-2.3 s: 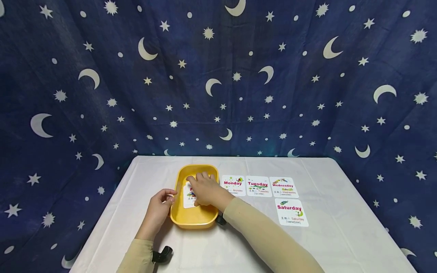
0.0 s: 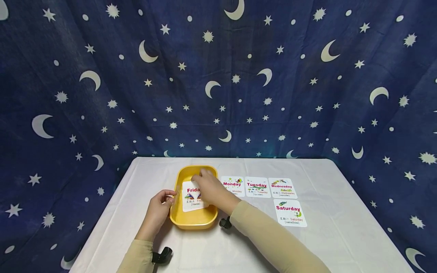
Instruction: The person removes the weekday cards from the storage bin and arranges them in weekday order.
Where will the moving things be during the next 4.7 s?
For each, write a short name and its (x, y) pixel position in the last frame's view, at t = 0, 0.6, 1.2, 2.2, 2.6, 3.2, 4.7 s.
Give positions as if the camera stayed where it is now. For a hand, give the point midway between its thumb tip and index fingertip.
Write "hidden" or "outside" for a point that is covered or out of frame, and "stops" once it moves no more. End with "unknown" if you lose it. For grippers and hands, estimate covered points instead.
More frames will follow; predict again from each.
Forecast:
Friday flashcard: (194, 196) (194, 197) (197, 194) (228, 199) (241, 204) (252, 211) (260, 212)
right hand: (199, 190) (198, 187) (205, 183) (239, 188) (251, 194) (262, 200) (268, 203)

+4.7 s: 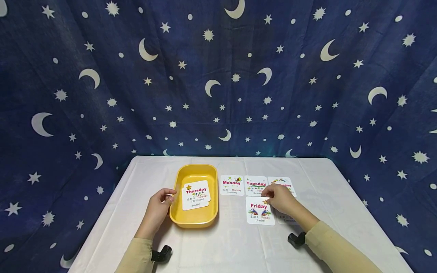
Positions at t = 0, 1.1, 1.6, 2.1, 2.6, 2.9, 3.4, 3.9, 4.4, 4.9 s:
right hand: (267, 202) (254, 192) (238, 191) (222, 188) (210, 188) (202, 190) (193, 193) stops

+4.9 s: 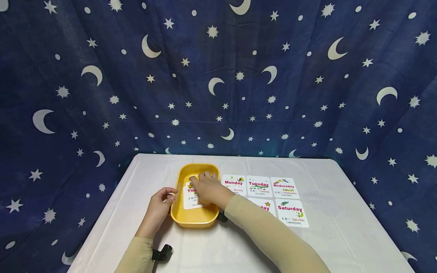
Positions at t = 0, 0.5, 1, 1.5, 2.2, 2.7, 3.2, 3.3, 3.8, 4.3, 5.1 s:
Thursday flashcard: (195, 193) (195, 193) (194, 192) (195, 192) (196, 191) (196, 192) (197, 193) (197, 193) (199, 190) (206, 188) (219, 189)
right hand: (195, 193) (194, 194) (194, 194) (195, 193) (200, 188) (200, 187) (202, 184) (202, 183) (206, 179) (215, 176) (228, 178)

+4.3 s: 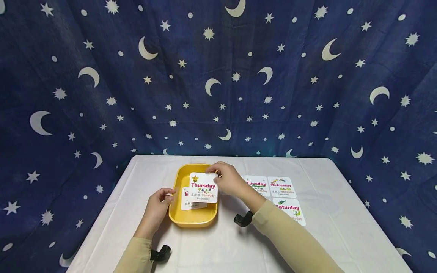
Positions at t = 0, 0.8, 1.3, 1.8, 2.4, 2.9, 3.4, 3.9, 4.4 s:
Thursday flashcard: (203, 188) (216, 188) (226, 190) (234, 194) (233, 204) (231, 207) stops
right hand: (212, 176) (225, 178) (236, 180) (244, 185) (242, 194) (240, 198) stops

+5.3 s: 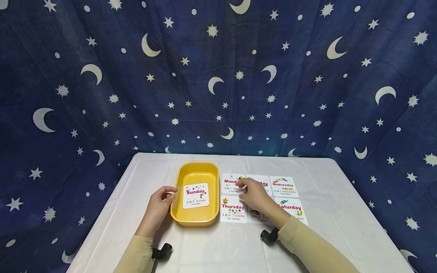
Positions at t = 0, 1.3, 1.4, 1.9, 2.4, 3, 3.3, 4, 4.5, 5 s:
right hand: (239, 192) (216, 182) (213, 181) (202, 182) (193, 187) (189, 193) (190, 193) (193, 196) stops

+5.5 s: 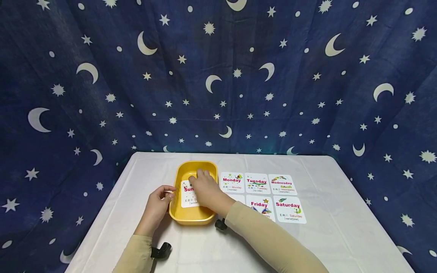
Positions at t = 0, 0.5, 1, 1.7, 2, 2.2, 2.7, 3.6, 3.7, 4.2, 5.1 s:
Sunday flashcard: (193, 193) (192, 193) (193, 196) (194, 195) (197, 190) (200, 187) (214, 189) (232, 207) (233, 211) (235, 223) (233, 238)
right hand: (196, 188) (197, 186) (201, 188) (203, 184) (207, 180) (211, 177) (225, 178) (244, 196) (245, 199) (246, 213) (243, 227)

